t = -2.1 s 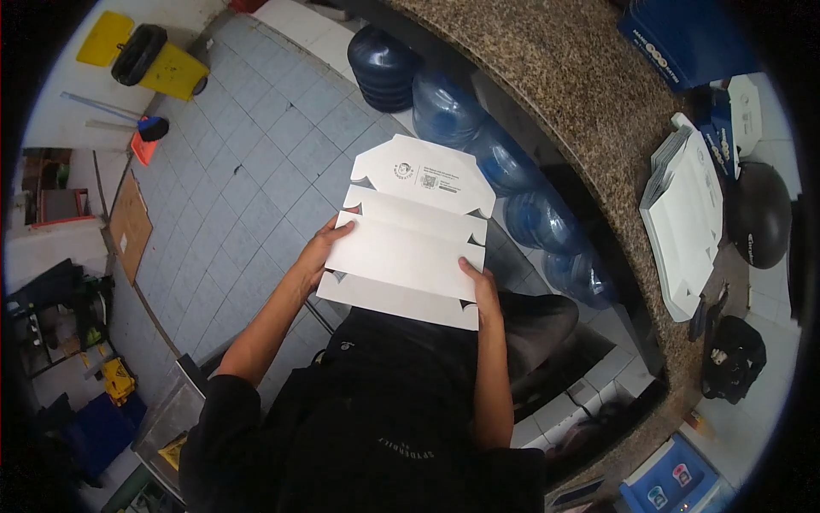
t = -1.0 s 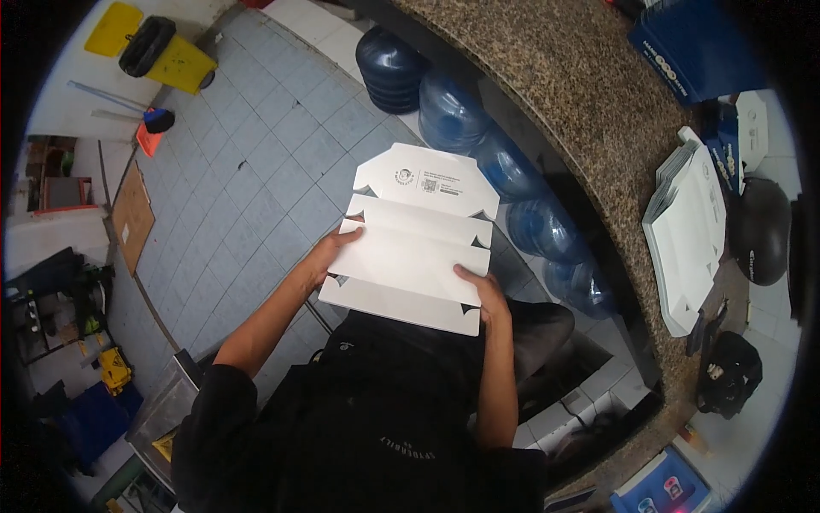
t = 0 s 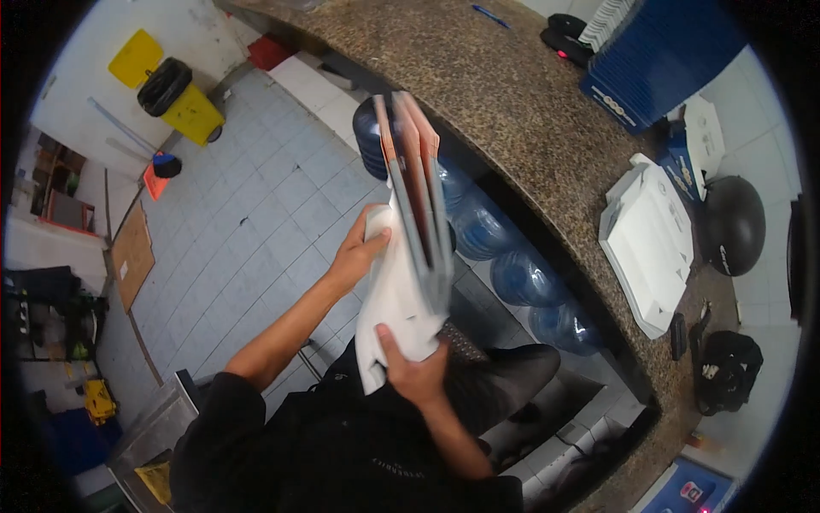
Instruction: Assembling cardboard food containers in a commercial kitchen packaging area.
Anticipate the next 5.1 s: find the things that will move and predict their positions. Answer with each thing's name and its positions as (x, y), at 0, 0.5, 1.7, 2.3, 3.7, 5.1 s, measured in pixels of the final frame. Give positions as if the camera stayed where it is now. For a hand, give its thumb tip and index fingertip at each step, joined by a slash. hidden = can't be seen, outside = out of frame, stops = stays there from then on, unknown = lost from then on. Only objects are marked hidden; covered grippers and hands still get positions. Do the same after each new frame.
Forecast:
bundle of white cardboard box blanks: (406, 250) (444, 270) (408, 298) (407, 296) (405, 297) (391, 277)
left hand: (385, 230)/(387, 215) (366, 225)/(389, 236) (361, 296)/(374, 300) (437, 313)/(453, 287) (436, 307)/(450, 285) (400, 337)/(402, 289)
right hand: (386, 329)/(390, 332) (458, 339)/(465, 324) (450, 318)/(464, 312) (443, 317)/(445, 311) (443, 309)/(451, 305) (413, 261)/(448, 259)

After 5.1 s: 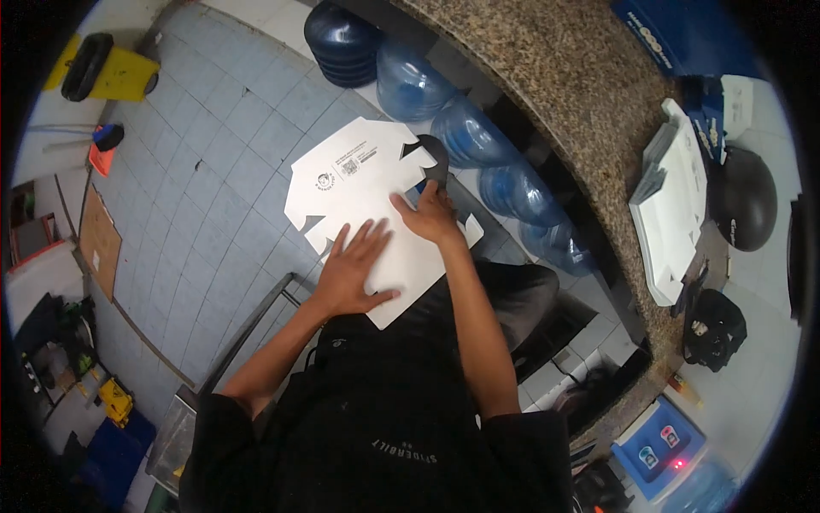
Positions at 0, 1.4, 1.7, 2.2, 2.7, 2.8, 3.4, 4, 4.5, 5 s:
bundle of white cardboard box blanks: (374, 221) (399, 212) (409, 199) (420, 192) (401, 195) (400, 190) (402, 213) (394, 229) (393, 224) (391, 221)
left hand: (395, 295)/(390, 238) (343, 251)/(337, 238) (340, 219)/(334, 205) (391, 204)/(365, 206) (382, 283)/(378, 253) (376, 283)/(371, 254) (343, 278)/(348, 256) (344, 162)/(349, 184) (355, 184)/(351, 178) (350, 178)/(361, 184)
right hand: (397, 196)/(437, 185) (440, 274)/(433, 267) (417, 273)/(411, 260) (405, 266)/(399, 260) (440, 256)/(448, 242) (426, 250)/(448, 237) (443, 272)/(437, 271) (424, 298)/(416, 293) (480, 201)/(451, 215) (448, 205)/(442, 200)

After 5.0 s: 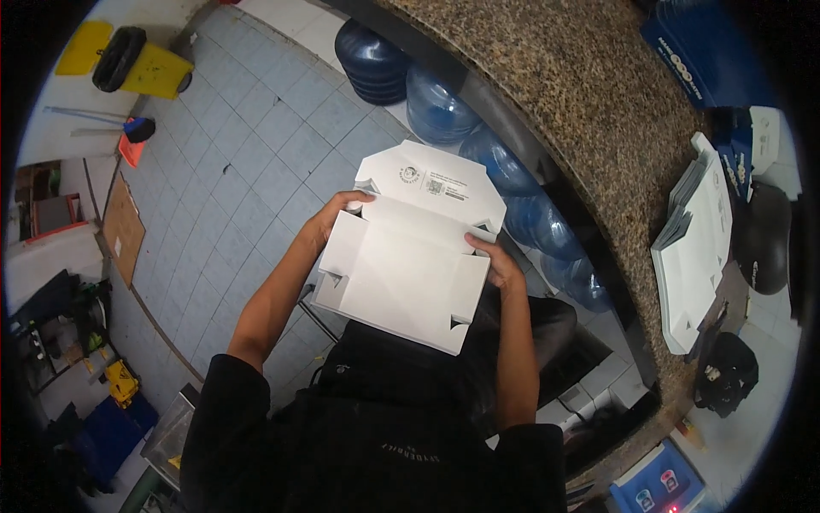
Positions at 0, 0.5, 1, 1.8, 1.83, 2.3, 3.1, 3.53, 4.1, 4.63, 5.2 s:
bundle of white cardboard box blanks: (410, 248) (411, 233) (408, 262) (415, 248) (411, 248) (401, 255) (418, 255) (413, 253) (423, 256) (494, 296) (710, 261)
left hand: (371, 201)/(383, 207) (365, 199)/(355, 189) (396, 235)/(383, 215) (382, 313)/(363, 260) (385, 314)/(365, 263) (381, 303)/(369, 285) (381, 264)/(383, 241) (379, 265)/(383, 241) (375, 249)/(375, 224) (350, 274)/(346, 194) (698, 197)/(685, 138)
right hand: (468, 236)/(463, 229) (464, 247)/(465, 238) (431, 308)/(437, 291) (475, 218)/(482, 199) (468, 214)/(478, 195) (436, 211)/(448, 204) (458, 228)/(461, 225) (425, 212)/(462, 211) (473, 279)/(481, 259) (551, 371)/(578, 342) (701, 341)/(700, 334)

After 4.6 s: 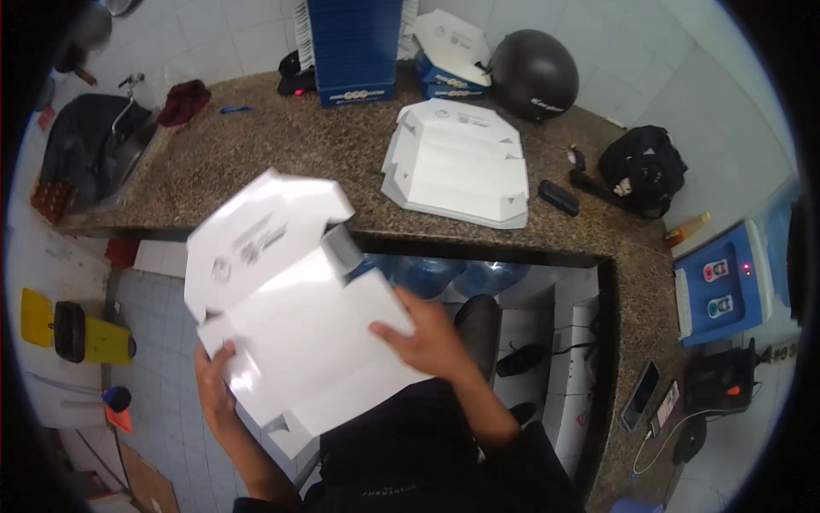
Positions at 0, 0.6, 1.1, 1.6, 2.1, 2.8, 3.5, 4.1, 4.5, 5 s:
bundle of white cardboard box blanks: (301, 314) (462, 157) (481, 160) (506, 162) stops
stack of white cardboard box blanks: (457, 164) (457, 164) (475, 216) (520, 218) hidden hidden hidden hidden hidden hidden
blue and orange cardboard food box: hidden hidden hidden hidden (459, 161) (304, 334) (309, 306) (376, 366) (383, 365) (400, 371)
left hand: (233, 347)/(222, 321) (383, 152)/(360, 137) (429, 183)/(420, 173) (487, 212)/(460, 182) (366, 227)/(381, 184) (339, 314)/(328, 296) (341, 343)/(333, 329) (346, 371)/(346, 356) (354, 368)/(356, 350) (319, 358)/(334, 340)
right hand: (375, 325)/(381, 297) (531, 192)/(540, 190) (534, 203)/(549, 194) (578, 189)/(587, 189) (423, 284)/(410, 277) (370, 317)/(373, 284) (390, 336)/(384, 311) (379, 390)/(375, 369) (376, 381)/(376, 365) (398, 414)/(403, 371)

